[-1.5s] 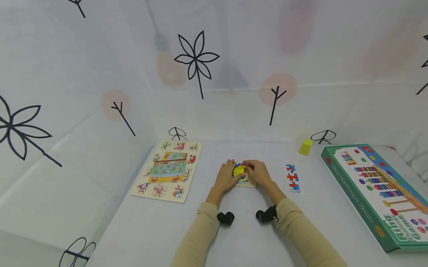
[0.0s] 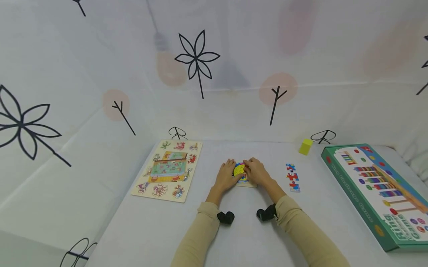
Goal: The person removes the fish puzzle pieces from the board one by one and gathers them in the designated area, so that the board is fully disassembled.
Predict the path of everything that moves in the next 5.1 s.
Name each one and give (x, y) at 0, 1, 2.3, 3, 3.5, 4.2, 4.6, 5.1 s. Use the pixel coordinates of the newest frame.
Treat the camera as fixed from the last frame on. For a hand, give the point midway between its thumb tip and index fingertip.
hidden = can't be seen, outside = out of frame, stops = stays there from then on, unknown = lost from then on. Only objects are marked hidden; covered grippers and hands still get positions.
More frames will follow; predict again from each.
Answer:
blue, yellow and red edge puzzle piece: (243, 166) (243, 166) (242, 166) (241, 166) (258, 162) (278, 166) stops
right hand: (250, 165) (250, 166) (249, 165) (249, 166) (266, 163) (287, 166) stops

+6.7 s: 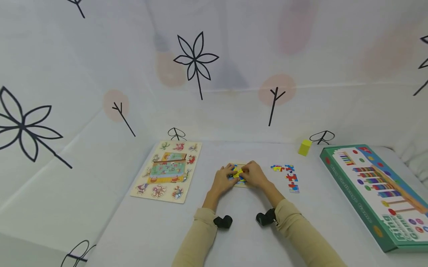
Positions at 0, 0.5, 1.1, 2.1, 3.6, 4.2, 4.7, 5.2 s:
yellow fish-body puzzle piece: (241, 173) (241, 173) (241, 173) (241, 173) (241, 172) (240, 172) (240, 171) (265, 174)
right hand: (247, 173) (249, 173) (246, 172) (247, 171) (246, 170) (245, 172) (247, 173) (271, 176)

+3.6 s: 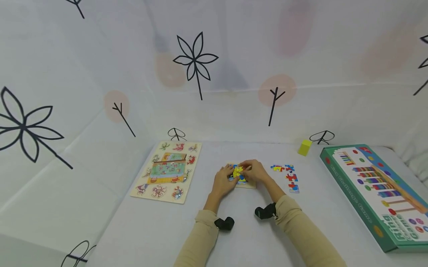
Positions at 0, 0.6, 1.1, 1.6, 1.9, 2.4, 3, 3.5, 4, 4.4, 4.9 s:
yellow fish-body puzzle piece: (241, 172) (240, 172) (240, 172) (265, 174) (277, 174) stops
right hand: (246, 170) (245, 172) (247, 173) (271, 176) (284, 177) (285, 179) (286, 178) (283, 175) (256, 178) (248, 181) (248, 181)

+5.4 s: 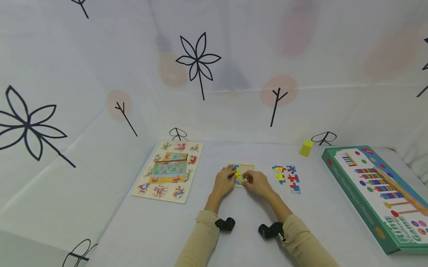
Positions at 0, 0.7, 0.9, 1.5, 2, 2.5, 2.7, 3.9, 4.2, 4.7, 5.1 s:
yellow and blue edge puzzle piece: (243, 179) (261, 179) (274, 182) (283, 190) stops
right hand: (249, 181) (267, 180) (280, 185) (290, 193) (291, 192) (293, 191) (292, 190) (250, 169) (245, 168) stops

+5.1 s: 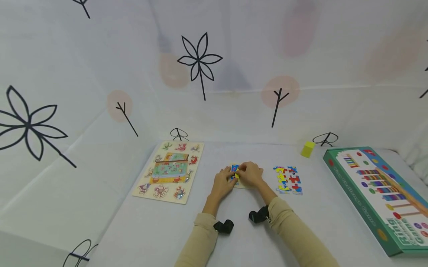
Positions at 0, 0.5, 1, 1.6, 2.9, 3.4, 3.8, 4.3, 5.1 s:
mostly blue corner puzzle piece: (235, 168) (236, 167) (240, 167) (257, 165) (267, 168) stops
right hand: (244, 171) (247, 168) (248, 164) (266, 164) (266, 163) (245, 169) (242, 173) stops

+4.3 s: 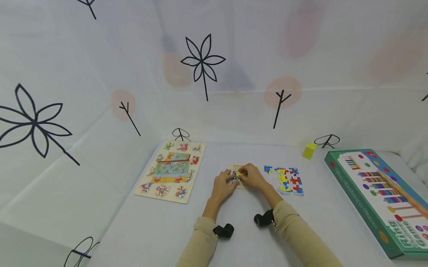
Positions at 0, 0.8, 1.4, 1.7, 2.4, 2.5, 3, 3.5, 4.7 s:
yellow fish-eyes puzzle piece: (236, 175) (236, 174) (246, 171) (262, 172) (270, 179) stops
right hand: (245, 175) (245, 175) (254, 171) (269, 173) (278, 180) (277, 180) (277, 180) (262, 178) (244, 182)

